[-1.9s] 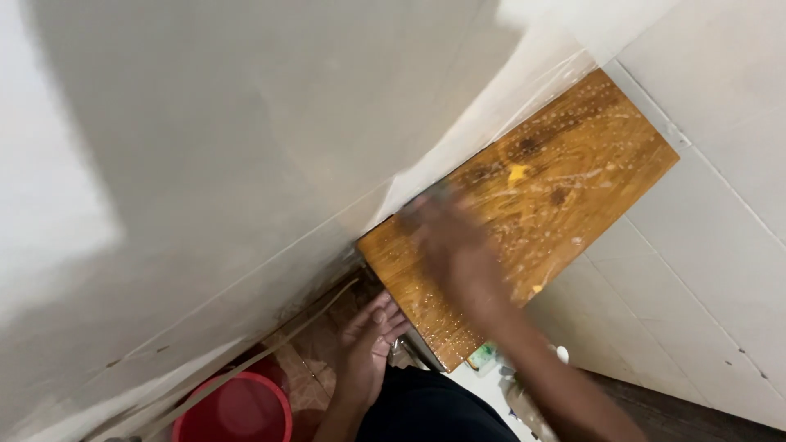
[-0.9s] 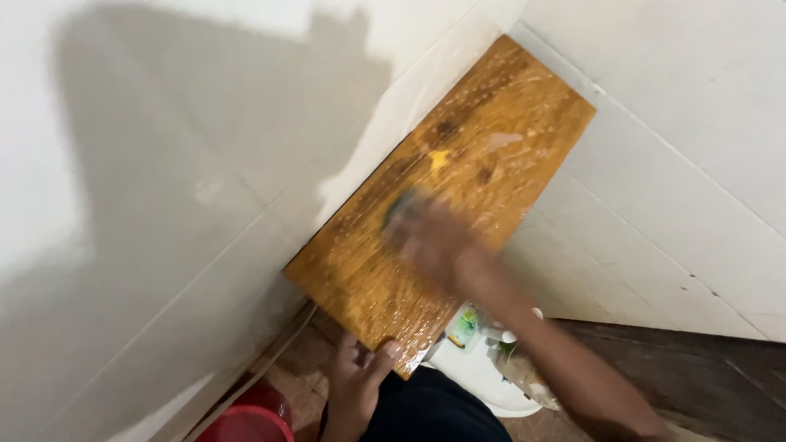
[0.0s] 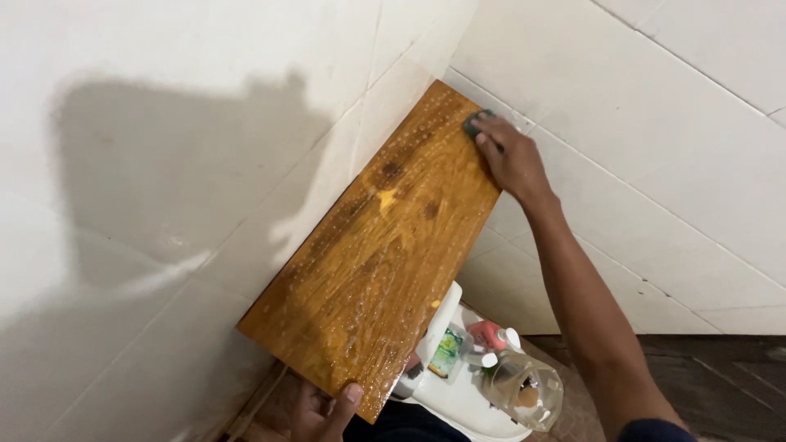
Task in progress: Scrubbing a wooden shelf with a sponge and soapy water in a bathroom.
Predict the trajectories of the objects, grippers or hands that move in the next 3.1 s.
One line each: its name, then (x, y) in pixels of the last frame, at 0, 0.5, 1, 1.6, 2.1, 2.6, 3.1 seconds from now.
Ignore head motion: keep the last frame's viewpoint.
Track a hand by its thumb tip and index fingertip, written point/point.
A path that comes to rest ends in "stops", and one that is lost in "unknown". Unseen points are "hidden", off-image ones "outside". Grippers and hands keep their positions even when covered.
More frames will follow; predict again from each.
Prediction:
green scouring sponge: (479, 125) (438, 156) (402, 177) (312, 259) (278, 289) (337, 289) (364, 221)
left hand: (355, 390)/(346, 363) (358, 388)/(346, 360) (364, 386)/(350, 355) (376, 407)/(367, 363) (371, 407)/(365, 364) (364, 398)/(360, 380) (347, 392)/(348, 370)
right hand: (481, 136)/(475, 121) (428, 180)/(418, 163) (405, 190)/(399, 184) (326, 281)/(309, 266) (296, 331)/(277, 300) (353, 331)/(335, 308) (375, 260)/(359, 234)

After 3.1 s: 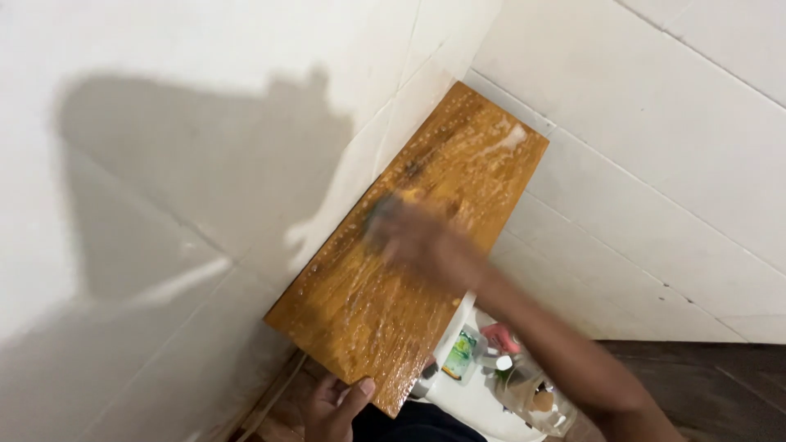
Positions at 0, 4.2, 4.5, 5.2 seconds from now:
green scouring sponge: (382, 215) (433, 107) (308, 271) (533, 162)
right hand: (393, 254)/(377, 228) (425, 136)/(413, 134) (331, 320)/(311, 291) (550, 162)/(539, 152)

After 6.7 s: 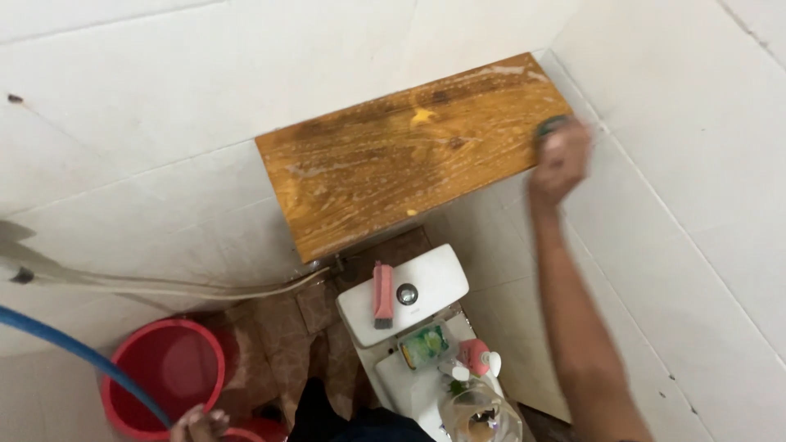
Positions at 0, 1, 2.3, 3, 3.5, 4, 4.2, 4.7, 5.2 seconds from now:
green scouring sponge: (551, 130) (535, 145) (309, 141) (247, 168) (310, 116) (507, 67) (400, 172) (579, 118) (546, 134)
left hand: (190, 413)/(195, 413) (305, 246)/(312, 224) (250, 310)/(263, 298) (257, 261)/(274, 261) (293, 230)/(278, 214) (308, 237)/(280, 210) (307, 238)/(281, 205) (322, 222)/(277, 203) (312, 238)/(276, 214)
right hand: (550, 144)/(544, 136) (538, 148)/(532, 144) (287, 175)/(295, 151) (256, 176)/(255, 167) (315, 130)/(316, 127) (492, 76)/(494, 72) (400, 183)/(409, 168) (589, 111)/(582, 121) (556, 139)/(553, 136)

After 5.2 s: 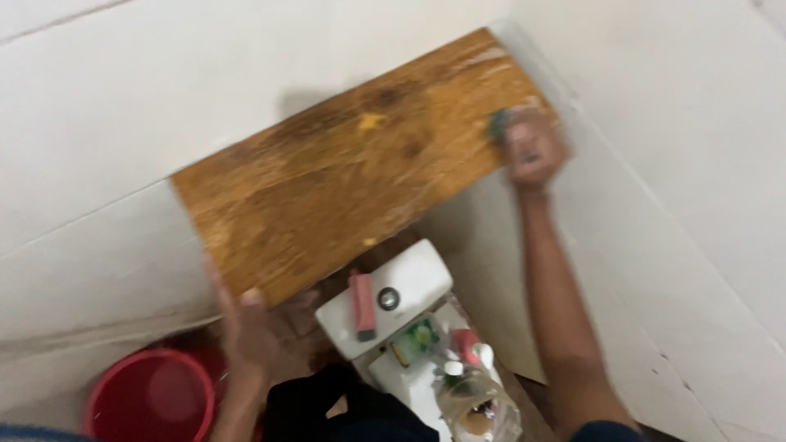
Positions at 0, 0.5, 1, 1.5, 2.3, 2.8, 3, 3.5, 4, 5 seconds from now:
green scouring sponge: (501, 126) (242, 251) (415, 87) (446, 57) (210, 284) (210, 306) (210, 315) (210, 339) (285, 199) (172, 217)
left hand: (246, 281)/(207, 252) (248, 283)/(209, 246) (259, 282)/(222, 244) (266, 291)/(226, 253) (241, 338)/(264, 304) (177, 374)/(205, 346) (164, 381)/(192, 356) (187, 362)/(215, 343) (212, 328)/(221, 309) (101, 349)/(114, 328)
right hand: (513, 132)/(509, 127) (263, 263)/(270, 250) (388, 114)/(391, 93) (422, 74)/(433, 59) (221, 294)/(224, 278) (198, 338)/(233, 310) (176, 301)/(204, 280) (201, 370)/(216, 350) (309, 214)/(306, 202) (185, 239)/(169, 214)

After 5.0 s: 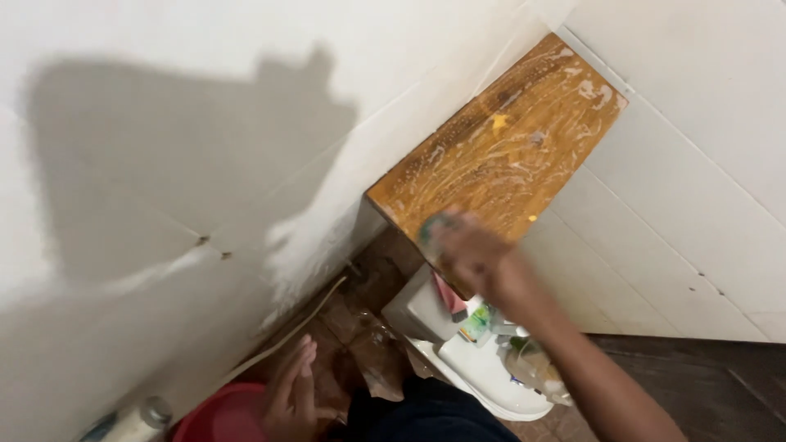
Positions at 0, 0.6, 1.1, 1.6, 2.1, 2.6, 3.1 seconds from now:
green scouring sponge: (434, 231) (413, 173) (404, 196) (393, 210) (456, 162) (480, 130) (551, 74)
left hand: (309, 372)/(312, 351) (305, 388)/(309, 364) (321, 368)/(327, 352) (324, 374)/(328, 355) (334, 359)/(338, 340) (438, 291)/(445, 270) (447, 266)/(449, 257)
right hand: (449, 249)/(433, 228) (426, 197)/(417, 189) (400, 219)/(392, 202) (406, 222)/(392, 212) (454, 184)/(445, 168) (468, 153)/(461, 152) (551, 84)/(542, 81)

